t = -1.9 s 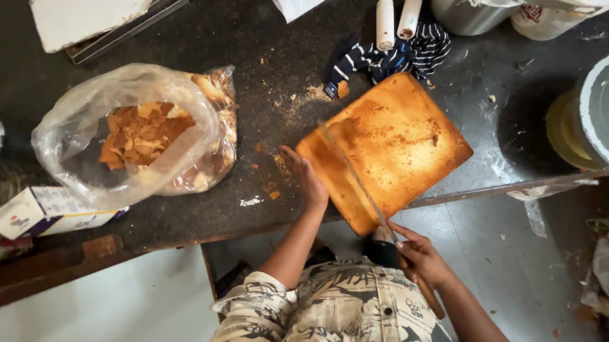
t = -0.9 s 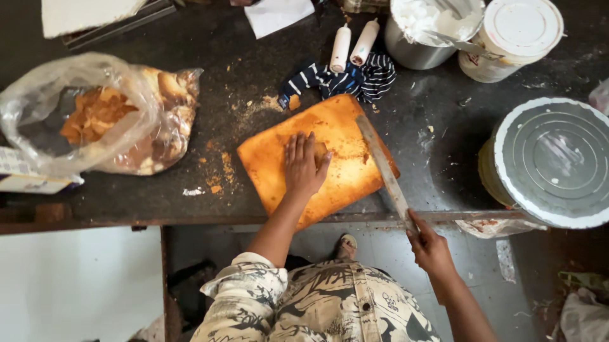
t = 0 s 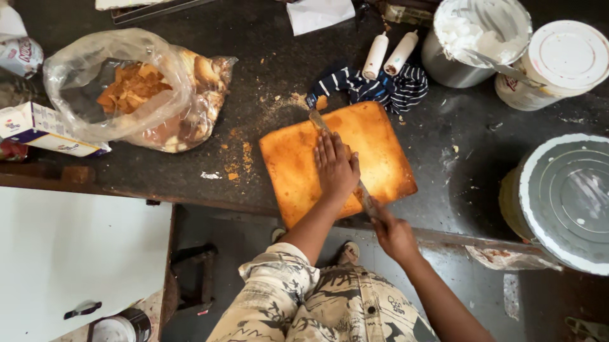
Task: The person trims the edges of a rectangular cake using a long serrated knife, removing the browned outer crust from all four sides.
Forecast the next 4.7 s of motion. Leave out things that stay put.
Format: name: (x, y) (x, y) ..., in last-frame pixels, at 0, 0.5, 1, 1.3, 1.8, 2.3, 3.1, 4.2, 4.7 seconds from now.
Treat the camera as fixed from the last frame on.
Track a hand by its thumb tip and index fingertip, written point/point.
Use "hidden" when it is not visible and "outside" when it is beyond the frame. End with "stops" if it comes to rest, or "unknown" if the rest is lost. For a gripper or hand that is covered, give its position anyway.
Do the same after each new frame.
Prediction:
rectangular sponge cake: (337, 163) (342, 159) (342, 159) (335, 167) (336, 169) (331, 166) (310, 159) (334, 161) (348, 160)
long serrated knife: (364, 195) (289, 150) (352, 168) (357, 203) (343, 209) (336, 214) (217, 197) (412, 233) (481, 153)
left hand: (355, 154)/(333, 133) (249, 117)/(253, 104) (97, 61)/(43, 69) (308, 169)/(293, 143) (340, 179)/(323, 151) (340, 174)/(318, 151) (227, 105)/(180, 87) (285, 162)/(287, 160) (287, 142)/(285, 140)
right hand: (373, 222)/(374, 199) (338, 189)/(323, 161) (375, 206)/(383, 182) (371, 242)/(378, 220) (356, 245)/(361, 224) (348, 247)/(352, 223) (266, 214)/(267, 181) (419, 260)/(434, 241) (404, 134)/(420, 123)

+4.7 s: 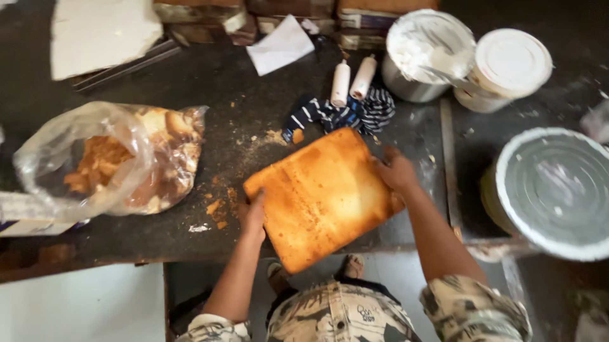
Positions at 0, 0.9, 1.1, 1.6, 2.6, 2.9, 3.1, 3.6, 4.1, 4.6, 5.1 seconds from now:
rectangular sponge cake: (324, 198) (313, 178) (309, 182) (318, 195) (310, 204) (309, 204) (311, 203) (309, 206) (310, 206) (310, 206) (312, 199)
long serrated knife: (450, 179) (450, 179) (450, 179) (470, 179) (407, 219) (405, 221) (405, 224) (399, 237) (442, 206) (388, 156) (357, 163)
navy striped cloth: (343, 114) (343, 114) (343, 114) (343, 114) (343, 114) (343, 114) (343, 114) (343, 114) (351, 121) (286, 94) (286, 94)
white squeeze bottle: (340, 84) (340, 84) (340, 84) (340, 84) (340, 84) (340, 84) (340, 84) (340, 84) (351, 90) (304, 64) (304, 64)
white squeeze bottle: (363, 79) (363, 79) (363, 79) (363, 79) (363, 79) (363, 79) (363, 79) (363, 79) (373, 85) (347, 70) (347, 70)
left hand: (262, 190)/(260, 186) (245, 230)/(238, 202) (275, 208)/(250, 189) (357, 201)/(337, 171) (374, 203)/(368, 178) (373, 203)/(368, 177) (375, 202)/(370, 173) (376, 201)/(371, 173) (375, 133)/(382, 115) (261, 133)/(237, 120) (344, 154)/(338, 134)
right hand: (374, 162)/(387, 148) (384, 203)/(381, 173) (362, 189)/(373, 172) (464, 239)/(476, 217) (393, 279)/(395, 260) (395, 282)/(395, 262) (396, 282)/(397, 263) (394, 278)/(392, 271) (431, 277)/(433, 269) (389, 230)/(393, 226) (371, 242)/(373, 230)

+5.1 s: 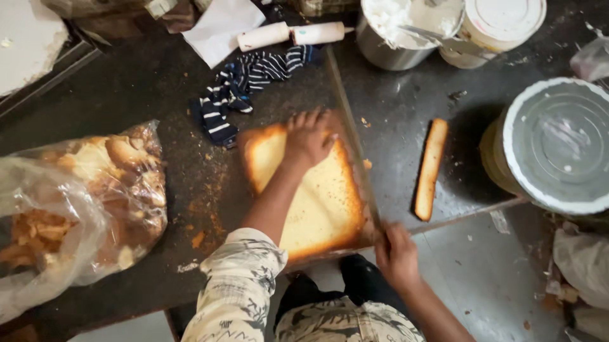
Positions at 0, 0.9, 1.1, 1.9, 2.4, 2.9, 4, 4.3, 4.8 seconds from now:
rectangular sponge cake: (304, 188) (306, 176) (305, 177) (311, 170) (279, 185) (272, 193) (268, 190) (272, 196) (270, 196)
long serrated knife: (363, 171) (367, 177) (368, 184) (387, 259) (387, 176) (349, 188) (371, 231) (349, 200) (357, 218)
cake crust strip: hidden hidden hidden (377, 168) (401, 161) (405, 164) stops
left hand: (335, 138)/(323, 114) (356, 152)/(352, 124) (358, 154)/(356, 126) (375, 198)/(372, 169) (296, 286)/(294, 276) (335, 182)/(320, 159) (334, 179)/(319, 152) (327, 176)/(313, 151) (324, 175)/(311, 149)
right hand: (380, 237)/(380, 224) (374, 213)/(374, 196) (372, 224)/(374, 205) (392, 295)/(394, 278) (398, 221)/(400, 212) (368, 228)/(364, 211) (392, 261)/(390, 255) (372, 239)/(368, 225) (379, 252)/(372, 234)

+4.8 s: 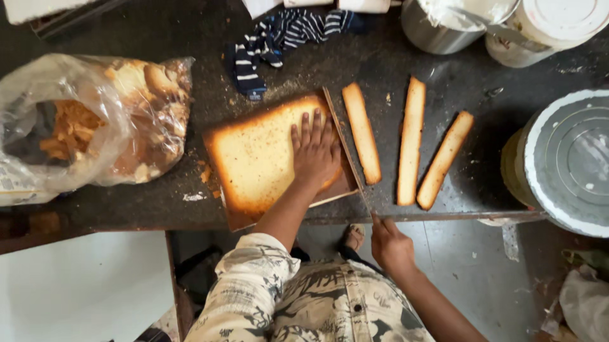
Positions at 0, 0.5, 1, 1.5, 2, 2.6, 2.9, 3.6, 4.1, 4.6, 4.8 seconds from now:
rectangular sponge cake: (280, 159) (282, 154) (280, 151) (291, 163) (308, 162) (314, 152) (314, 151) (314, 145) (314, 151) stops
long serrated knife: (360, 188) (353, 158) (367, 202) (402, 181) (361, 153) (366, 145) (370, 147) (367, 133) (389, 212) (387, 203) (386, 200)
cake crust strip: (362, 133) (362, 133) (362, 133) (398, 108) (414, 105) stops
thin cake sliver: hidden (346, 127) (346, 127) (385, 113) (398, 115) stops
left hand: (335, 142)/(327, 115) (338, 138)/(328, 112) (340, 133)/(329, 106) (365, 133)/(347, 133) (279, 164)/(241, 144) (356, 137)/(347, 111) (355, 134)/(346, 110) (359, 131)/(351, 102) (374, 173)/(365, 142) stops
right hand: (375, 227)/(371, 208) (372, 205)/(367, 194) (382, 240)/(380, 231) (404, 223)/(407, 215) (379, 204)/(378, 188) (382, 192)/(378, 172) (384, 193)/(380, 171) (379, 177)/(377, 161) (401, 241)/(398, 220) (397, 240)/(396, 226) (397, 233)/(395, 219)

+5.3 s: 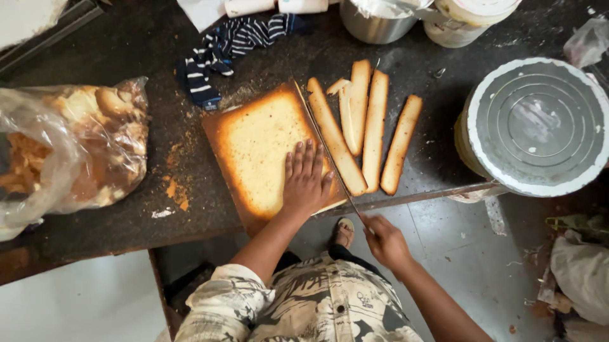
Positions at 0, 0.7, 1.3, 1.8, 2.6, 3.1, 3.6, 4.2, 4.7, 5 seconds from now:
long serrated knife: (345, 188) (338, 173) (341, 180) (337, 136) (332, 154) (347, 180) (359, 201) (355, 241) (322, 221) (345, 247)
left hand: (331, 173)/(318, 145) (323, 150)/(306, 124) (320, 151)/(303, 123) (330, 183)/(310, 154) (329, 188)/(310, 158) (335, 186)/(320, 155) (336, 201)/(321, 169) (329, 200)/(312, 169) (318, 213)/(312, 182) (302, 203)/(294, 173)
right hand: (366, 228)/(360, 212) (361, 208)/(353, 192) (360, 217)/(355, 202) (357, 167)/(357, 181) (350, 180)/(354, 198) (367, 213)/(373, 229) (380, 234)/(385, 249) (374, 263)/(380, 280) (339, 242)/(350, 252) (361, 271)/(369, 286)

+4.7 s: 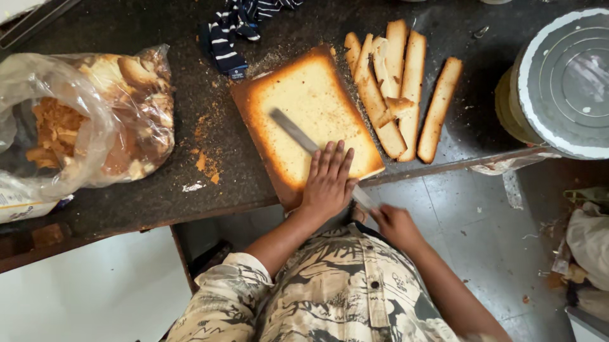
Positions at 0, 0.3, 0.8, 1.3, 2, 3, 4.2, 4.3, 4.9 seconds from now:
rectangular sponge cake: (306, 126) (303, 123) (296, 123) (272, 135) (272, 135) (303, 120) (313, 114) (313, 113) (317, 118)
long serrated knife: (354, 190) (377, 216) (327, 198) (357, 194) (346, 216) (321, 183) (310, 181) (311, 180) (349, 150)
left hand: (355, 179)/(350, 147) (341, 168)/(333, 137) (324, 187)/(317, 157) (294, 271)/(339, 228) outside/(244, 334) (268, 160)/(262, 142) (276, 130)/(261, 122) (276, 130)/(261, 121) (253, 87)/(231, 68)
right hand: (373, 211)/(383, 221) (395, 239)/(402, 254) (350, 218)/(359, 224) (385, 231)/(390, 247) (362, 242)/(370, 250) (337, 217)/(343, 232) (323, 210)/(331, 220) (325, 212)/(333, 222) (358, 196)/(360, 207)

